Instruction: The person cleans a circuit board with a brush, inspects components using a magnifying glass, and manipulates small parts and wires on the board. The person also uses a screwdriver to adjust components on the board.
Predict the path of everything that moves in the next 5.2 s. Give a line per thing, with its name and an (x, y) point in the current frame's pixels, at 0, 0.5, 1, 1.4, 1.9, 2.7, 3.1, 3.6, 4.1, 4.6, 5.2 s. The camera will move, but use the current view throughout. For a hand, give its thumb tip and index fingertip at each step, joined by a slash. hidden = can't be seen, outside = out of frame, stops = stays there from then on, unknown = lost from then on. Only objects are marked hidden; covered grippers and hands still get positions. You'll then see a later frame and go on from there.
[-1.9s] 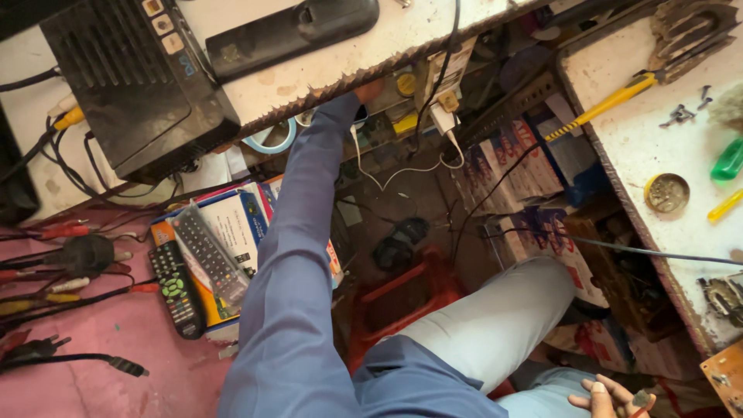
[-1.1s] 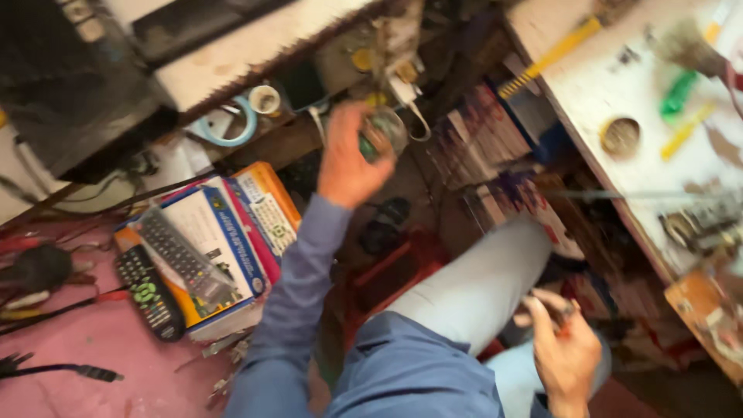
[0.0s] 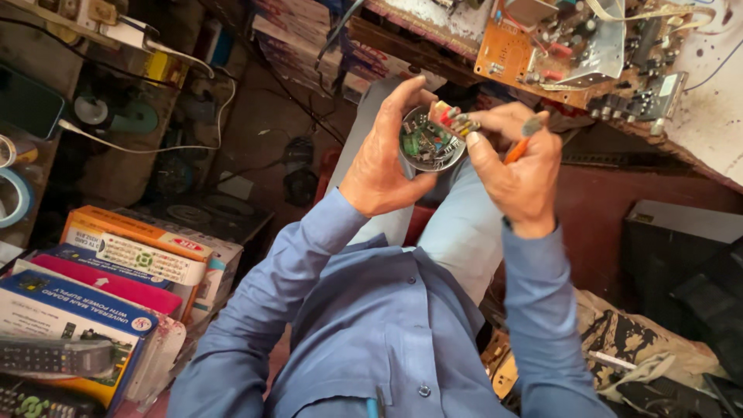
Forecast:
round metal tin of components: (431, 138) (442, 141) (445, 137) (444, 141) (450, 141) (446, 141) (418, 135) (50, 26) hidden hidden hidden
orange-handled scraper tool: (519, 146) (524, 166) (451, 152) (458, 150) (474, 152) (458, 140) (536, 132) (538, 182) (531, 188) hidden hidden
small brown RCA socket panel: (453, 120) (443, 128) (443, 127) (442, 127) (450, 125) (425, 125) (413, 125) hidden hidden hidden hidden
tiny blue capacitor: hidden hidden hidden hidden hidden hidden (467, 143) (491, 176) hidden hidden hidden
left hand: (433, 166)/(420, 78) (439, 170)/(442, 92) (438, 172)/(438, 95) (441, 173)/(439, 99) (440, 172)/(440, 102) (443, 169)/(439, 108) (428, 161)/(401, 91) (70, 14)/outside (80, 28)/(15, 27) (313, 133)/(306, 137) (366, 139)/(374, 141)
right hand: (471, 137)/(470, 119) (469, 149)/(478, 134) (446, 157)/(452, 143) (455, 153)/(463, 146) (459, 156)/(464, 143) (451, 153)/(464, 156) (483, 136)/(480, 140) (500, 174)/(507, 188) (477, 201)/(473, 207) (432, 168)/(435, 164) (412, 111)/(414, 92)

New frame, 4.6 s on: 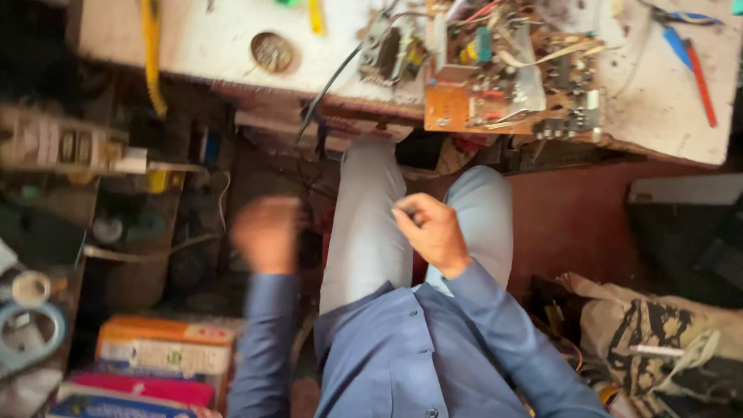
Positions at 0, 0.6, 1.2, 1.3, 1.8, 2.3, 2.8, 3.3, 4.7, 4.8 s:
tiny blue capacitor: hidden hidden (316, 204) (323, 193) (439, 181) (514, 189) (523, 192) stops
black magnifying glass: hidden hidden hidden hidden (506, 228) (551, 243) (558, 244) stops
left hand: (288, 207)/(284, 211) (332, 201)/(342, 199) (316, 209)/(320, 195) (327, 199)/(328, 182) (441, 188)/(444, 167) (516, 198)/(523, 176) (525, 203)/(532, 182) stops
right hand: (396, 211)/(398, 207) (366, 165)/(363, 149) (366, 100)/(370, 74) (374, 121)/(379, 93) (501, 259)/(498, 245) (525, 277)/(553, 252) stops

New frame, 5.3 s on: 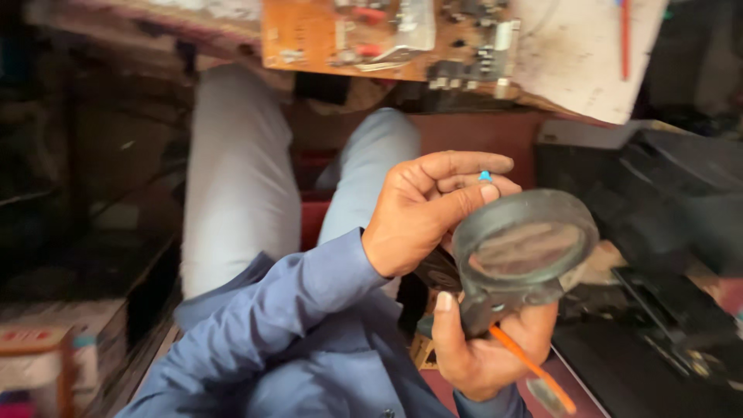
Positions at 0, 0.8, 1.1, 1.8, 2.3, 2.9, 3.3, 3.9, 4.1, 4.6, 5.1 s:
tiny blue capacitor: (485, 176) (516, 183) (509, 183) (503, 184) (503, 183) (502, 184) (501, 183) (501, 183) (501, 183) (500, 182) (324, 122)
black magnifying glass: (519, 258) (556, 279) (547, 272) (544, 271) (542, 271) (542, 270) (540, 268) (538, 266) (538, 267) (536, 266) (533, 236)
left hand: (483, 194)/(502, 168) (516, 196)/(537, 173) (508, 196)/(529, 176) (503, 196)/(523, 174) (504, 196)/(524, 174) (502, 196)/(523, 176) (503, 196)/(524, 176) (504, 194)/(524, 176) (503, 196)/(523, 177) (499, 198)/(521, 179) (326, 124)/(336, 110)
right hand: (446, 299)/(515, 250) (467, 296)/(546, 255) (463, 294)/(540, 252) (458, 293)/(533, 246) (457, 293)/(541, 247) (458, 292)/(543, 248) (456, 293)/(538, 249) (458, 291)/(531, 251) (459, 292)/(540, 251) (456, 291)/(536, 251) (477, 266)/(515, 213)

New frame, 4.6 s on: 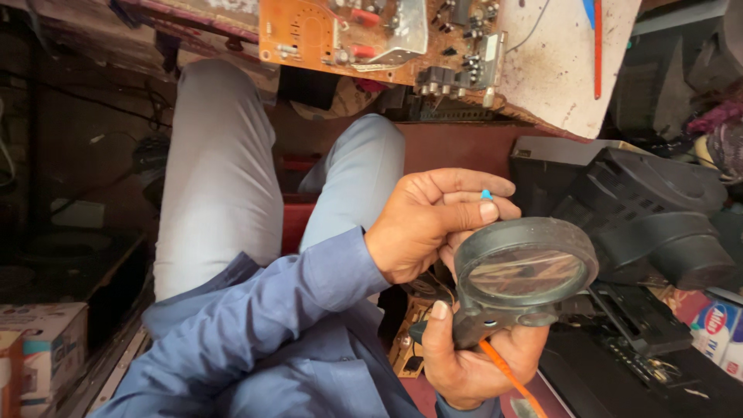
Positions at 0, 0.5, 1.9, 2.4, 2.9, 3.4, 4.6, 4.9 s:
orange-handled scraper tool: hidden hidden hidden (291, 125) (560, 175) (626, 43) (443, 158) (433, 160)
tiny blue capacitor: (486, 194) (314, 127) hidden hidden hidden hidden (417, 142) (416, 145)
black magnifying glass: (520, 278) (516, 247) hidden hidden hidden hidden hidden hidden
left hand: (486, 210)/(506, 192) (316, 129)/(326, 115) outside outside outside outside (406, 138)/(399, 156) (406, 143)/(397, 161)
right hand: (443, 301)/(521, 262) (461, 275)/(499, 224) (281, 61)/(304, 32) (302, 124)/(307, 106) (548, 184)/(553, 182) (627, 63)/(635, 55) (450, 172)/(454, 166) (440, 172)/(449, 168)

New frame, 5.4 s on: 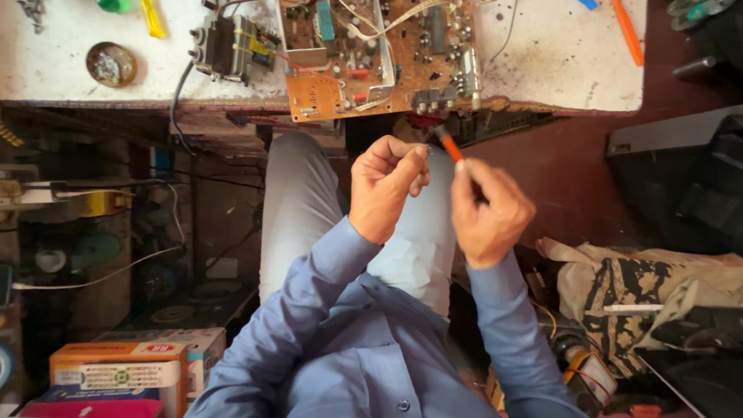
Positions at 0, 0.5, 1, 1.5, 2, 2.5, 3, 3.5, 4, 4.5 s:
orange-handled scraper tool: (452, 149) (453, 144) (437, 153) (468, 141) (450, 165) (449, 167) (469, 158) (476, 166) (468, 160) (460, 159)
tiny blue capacitor: (425, 149) (420, 145) (421, 143) (429, 134) (433, 153) (433, 157) (434, 161) (436, 158) stops
left hand: (418, 150)/(417, 159) (414, 147)/(413, 154) (416, 147)/(418, 147) (418, 147)/(421, 146) (425, 162)/(422, 155) (424, 165)/(420, 163) (423, 165)/(418, 164) stops
right hand: (458, 163)/(461, 160) (454, 161)/(455, 159) (455, 155)/(457, 158) (477, 158)/(477, 157) (464, 175)/(469, 172) (467, 176)/(470, 174) (480, 176)/(484, 174) (483, 179)/(488, 178) (474, 178)/(477, 175) (464, 179)/(466, 180)

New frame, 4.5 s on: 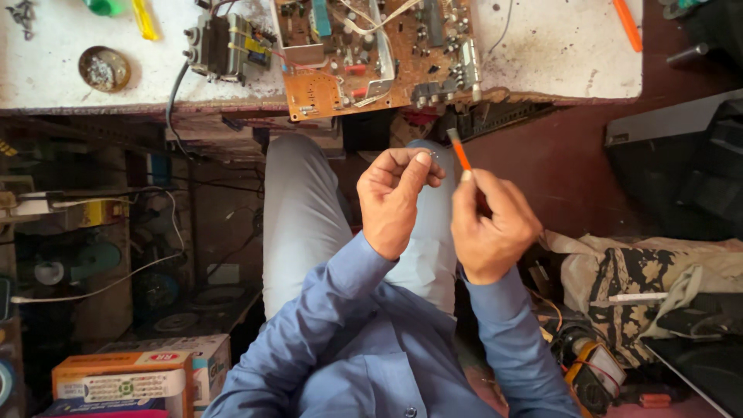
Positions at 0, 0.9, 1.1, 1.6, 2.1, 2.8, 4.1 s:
orange-handled scraper tool: (462, 157) (471, 152) (456, 171) (444, 166) (462, 151) (478, 151) (459, 159)
left hand: (424, 158)/(429, 158) (419, 155)/(423, 156) (409, 149)/(415, 147) (412, 152)/(421, 154) (413, 152)/(423, 152) (416, 152)/(426, 152) (425, 170)/(423, 165)
right hand: (467, 177)/(469, 178) (473, 170)/(474, 171) (468, 180)/(472, 178) (464, 172)/(467, 169) (470, 169)/(471, 168) (484, 166)/(486, 167) (468, 177)/(472, 170)

